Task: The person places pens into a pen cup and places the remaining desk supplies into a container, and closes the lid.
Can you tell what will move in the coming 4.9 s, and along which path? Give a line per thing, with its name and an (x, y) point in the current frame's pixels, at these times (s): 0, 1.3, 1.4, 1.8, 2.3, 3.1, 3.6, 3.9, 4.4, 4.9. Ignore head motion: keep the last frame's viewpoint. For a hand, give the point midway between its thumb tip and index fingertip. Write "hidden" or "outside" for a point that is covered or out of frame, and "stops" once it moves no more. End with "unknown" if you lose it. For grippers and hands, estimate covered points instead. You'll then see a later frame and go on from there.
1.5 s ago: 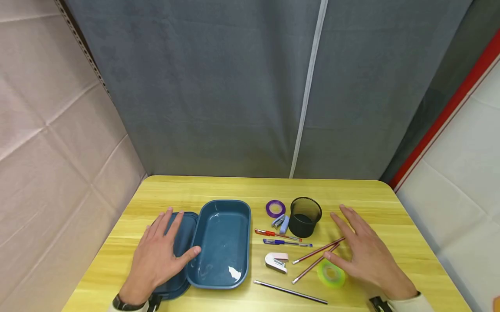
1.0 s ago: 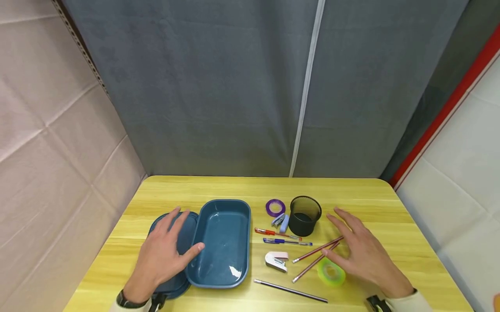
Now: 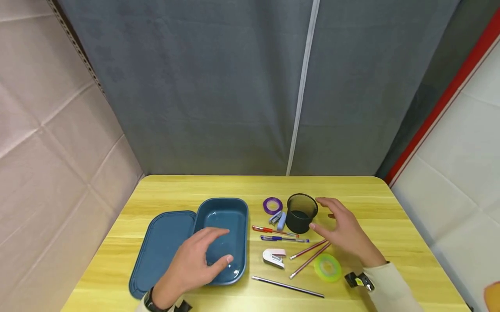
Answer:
dark striped pencil: (287, 287) (287, 287) (287, 287) (287, 287) (289, 297) (289, 305) (290, 306) (292, 300) (293, 292) (288, 268)
left hand: (230, 247) (280, 287) (282, 289) (287, 291) (285, 291) (284, 306) (285, 305) (287, 300) (289, 294) (284, 275)
right hand: (315, 214) (306, 210) (305, 210) unknown

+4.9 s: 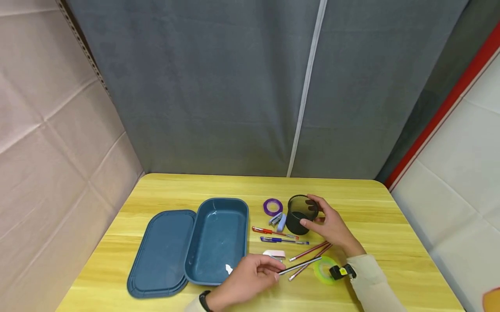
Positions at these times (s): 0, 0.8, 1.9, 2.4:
dark striped pencil: (287, 270) (280, 238) (280, 200) (281, 199)
left hand: (284, 277) (271, 239) (272, 193) (277, 191)

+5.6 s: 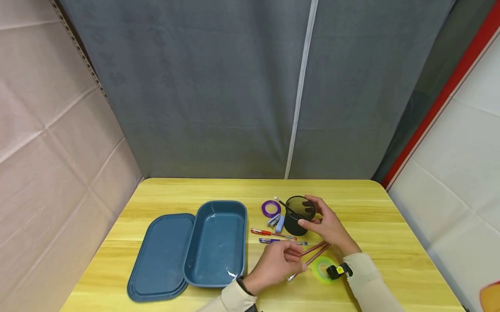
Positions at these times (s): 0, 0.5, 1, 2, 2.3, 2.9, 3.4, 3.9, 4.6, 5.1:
red striped pencil: (309, 262) (309, 262) (311, 263) (313, 264) (313, 265) (313, 273) (308, 273) (308, 260) (291, 247) (289, 231)
left hand: (306, 262) (311, 275) (311, 281) (309, 286) (310, 286) (310, 286) (302, 275) (296, 257) (285, 227) (283, 213)

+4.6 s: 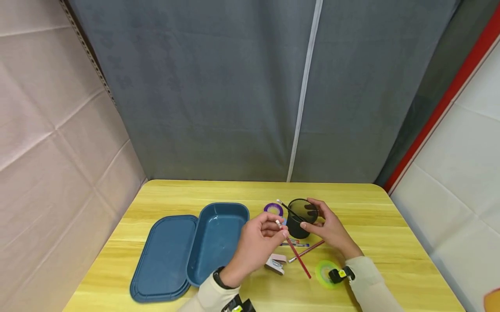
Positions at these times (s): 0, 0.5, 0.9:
red striped pencil: (294, 250) (291, 234) (292, 211)
left hand: (288, 230) (286, 215) (284, 196)

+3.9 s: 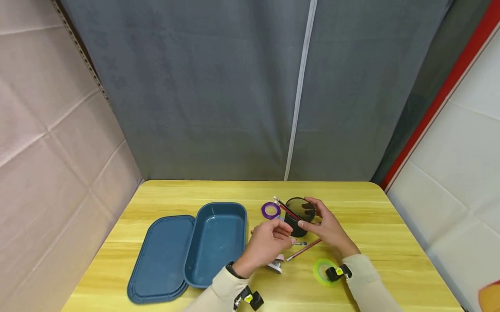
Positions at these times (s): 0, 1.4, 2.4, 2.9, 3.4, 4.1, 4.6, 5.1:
red striped pencil: (307, 248) (309, 249) (310, 252) (314, 251) (311, 247) (300, 236) (290, 215) (284, 202)
left hand: (296, 238) (302, 258) (303, 256) (302, 249) (297, 234) (286, 219) (275, 202) (269, 194)

